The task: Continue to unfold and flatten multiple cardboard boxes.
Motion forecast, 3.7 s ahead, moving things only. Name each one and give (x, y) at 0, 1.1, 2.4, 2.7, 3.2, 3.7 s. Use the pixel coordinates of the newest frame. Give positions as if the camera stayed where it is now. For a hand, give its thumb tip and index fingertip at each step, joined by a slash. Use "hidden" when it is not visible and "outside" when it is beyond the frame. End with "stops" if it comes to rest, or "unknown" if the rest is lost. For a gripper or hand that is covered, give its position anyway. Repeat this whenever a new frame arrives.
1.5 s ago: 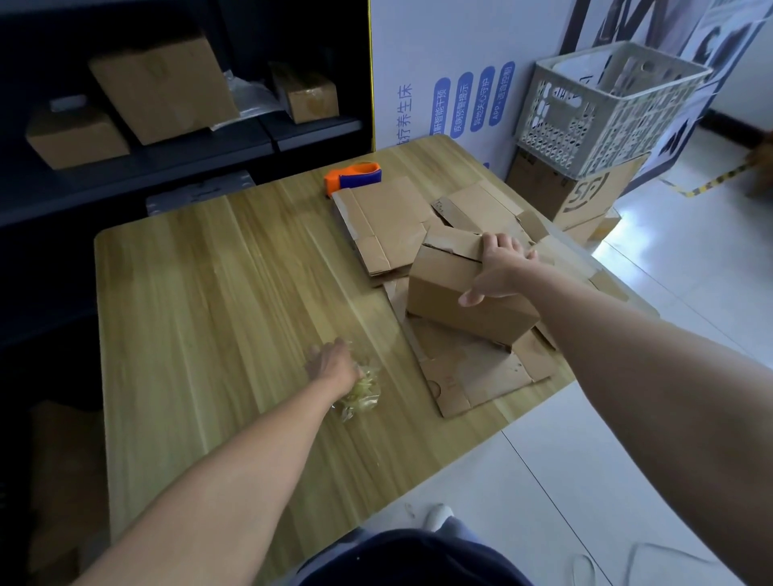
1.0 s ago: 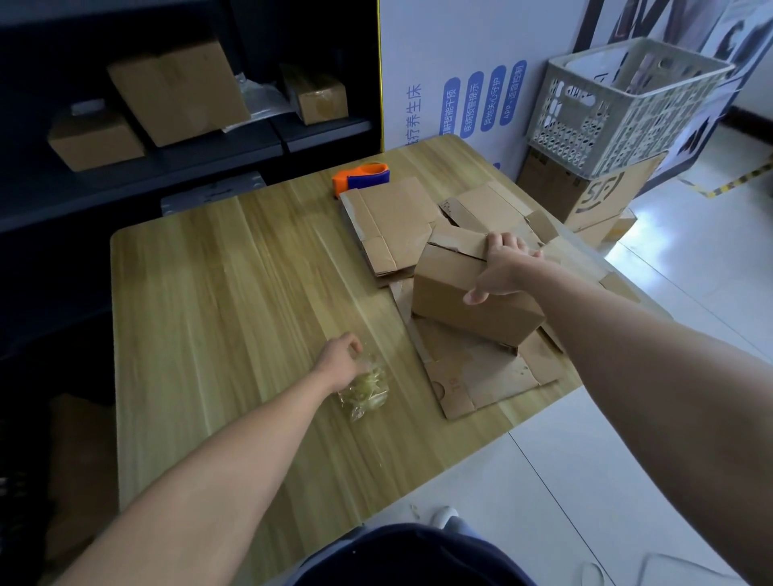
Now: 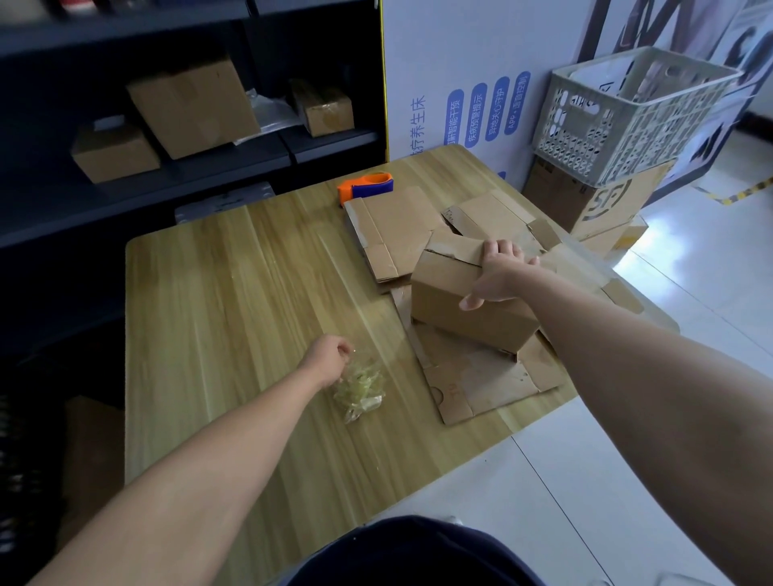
brown cardboard box with thumb notch: (471, 296) (489, 287) (408, 224) (398, 215) (388, 214) (407, 234)
left hand: (341, 356)/(353, 355) (455, 245)/(445, 254) (338, 206)/(334, 233) (316, 200)/(331, 220) (309, 188)/(306, 236) (350, 242)/(338, 273)
right hand: (460, 304)/(486, 243) (517, 230)/(530, 250) (459, 224)/(512, 195) (451, 217)/(489, 192) (456, 192)/(449, 194) (480, 216)/(481, 199)

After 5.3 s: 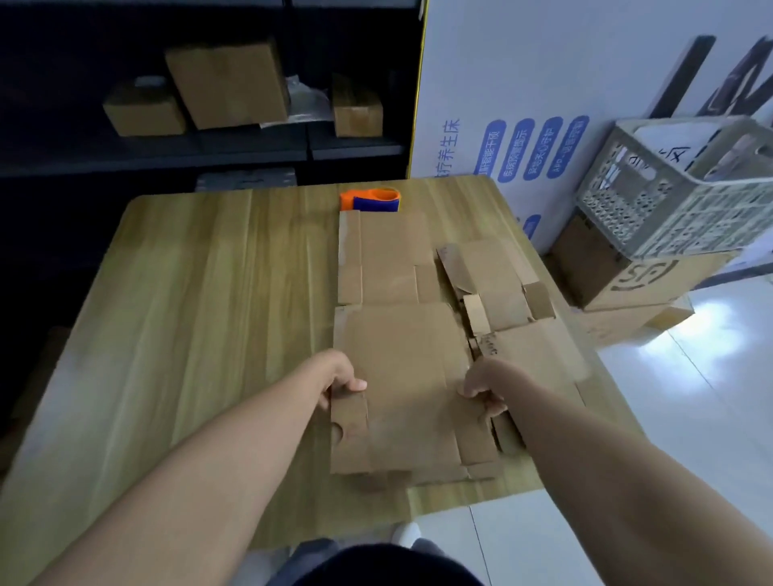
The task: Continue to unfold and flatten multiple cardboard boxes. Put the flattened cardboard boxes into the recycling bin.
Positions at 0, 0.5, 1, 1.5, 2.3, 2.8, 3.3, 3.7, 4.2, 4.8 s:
brown cardboard box with thumb notch: (408, 387) (409, 399) (405, 396) (405, 376) (328, 297) (310, 282) (311, 274) (352, 215) (602, 181) outside
plain flattened cardboard boxes: (385, 257) (385, 257) (385, 257) (385, 257) (404, 255) (397, 270) (396, 258) (460, 200) (751, 174) outside
left hand: (364, 384)/(334, 391) (377, 406)/(354, 400) (365, 398)/(351, 391) (364, 374)/(353, 369) (288, 278)/(274, 298) (277, 255)/(258, 274) (272, 252)/(273, 269) (310, 187)/(309, 209) (577, 137)/(533, 153) outside/(711, 128)
right hand: (468, 394)/(481, 403) (446, 394)/(470, 396) (458, 405)/(476, 407) (491, 327)/(507, 331) (424, 259)/(431, 264) (397, 252)/(421, 267) (398, 240)/(408, 248) (484, 178)/(498, 185) outside outside

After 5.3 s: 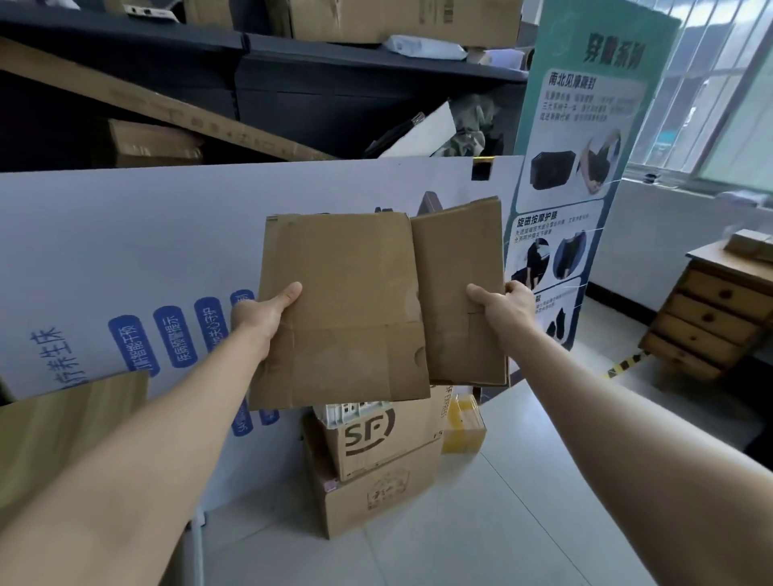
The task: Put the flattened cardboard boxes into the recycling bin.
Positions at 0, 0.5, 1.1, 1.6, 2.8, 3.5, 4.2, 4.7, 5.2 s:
brown cardboard box with thumb notch: (342, 309) (431, 274) (405, 231) (409, 228) (372, 235) (430, 271) (389, 347) (377, 363) (380, 358)
plain flattened cardboard boxes: (460, 296) (491, 261) (462, 205) (447, 203) (347, 240) (390, 257) (370, 334) (364, 348) (366, 345)
left hand: (298, 279)/(273, 306) (359, 265)/(329, 289) (341, 234)/(321, 254) (356, 230)/(339, 256) (329, 246)/(317, 273) (367, 257)/(333, 277) (350, 334)/(325, 354) (342, 349)/(321, 363) (343, 351)/(332, 358)
right hand: (467, 284)/(487, 286) (483, 257)/(494, 259) (475, 207)/(486, 209) (460, 202)/(457, 205) (384, 242)/(394, 248) (404, 245)/(400, 239) (386, 315)/(392, 323) (380, 332)/(387, 335) (386, 331)/(389, 334)

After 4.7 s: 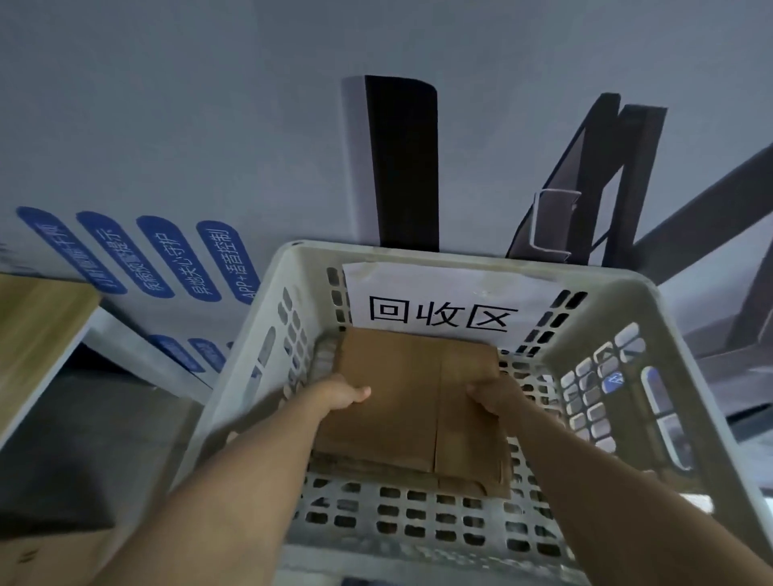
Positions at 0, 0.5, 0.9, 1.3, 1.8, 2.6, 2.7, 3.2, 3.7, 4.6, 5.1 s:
brown cardboard box with thumb notch: (405, 478) (412, 478) (408, 497) hidden hidden hidden hidden hidden hidden hidden hidden
left hand: (374, 387)/(341, 381) (374, 391)/(356, 388) (399, 297)/(390, 277) (155, 188)/(133, 58) unknown
right hand: (467, 384)/(483, 386) (480, 387)/(483, 395) (459, 301)/(479, 275) (275, 190)/outside unknown

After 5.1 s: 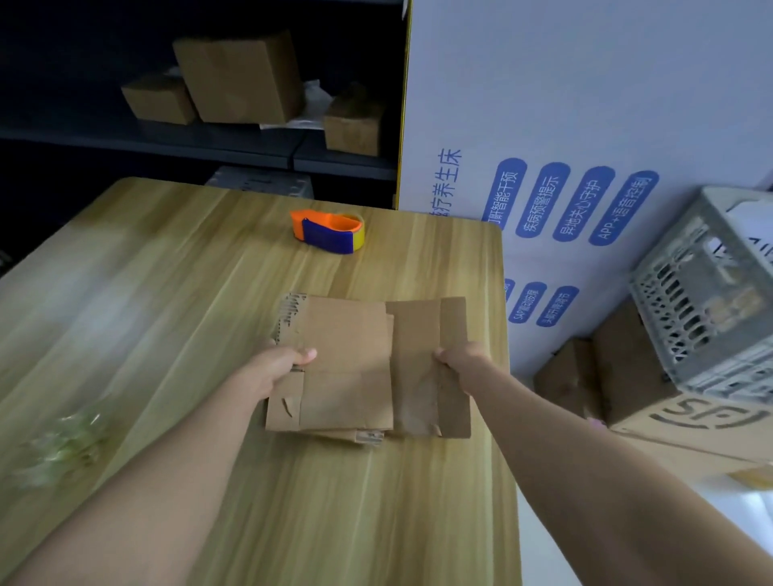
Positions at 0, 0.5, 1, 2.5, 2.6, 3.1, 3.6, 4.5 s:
flattened cardboard with printed corner: (335, 365) (355, 306) (428, 309) outside outside outside outside outside
small taped flattened cardboard: (428, 366) (465, 315) (568, 318) outside outside outside outside hidden
left hand: (318, 351)/(283, 345) (326, 295)/(300, 246) (389, 292)/(394, 274) outside outside outside outside outside
right hand: (430, 349)/(443, 356) (460, 295)/(471, 292) (586, 296)/(590, 290) outside outside outside outside outside

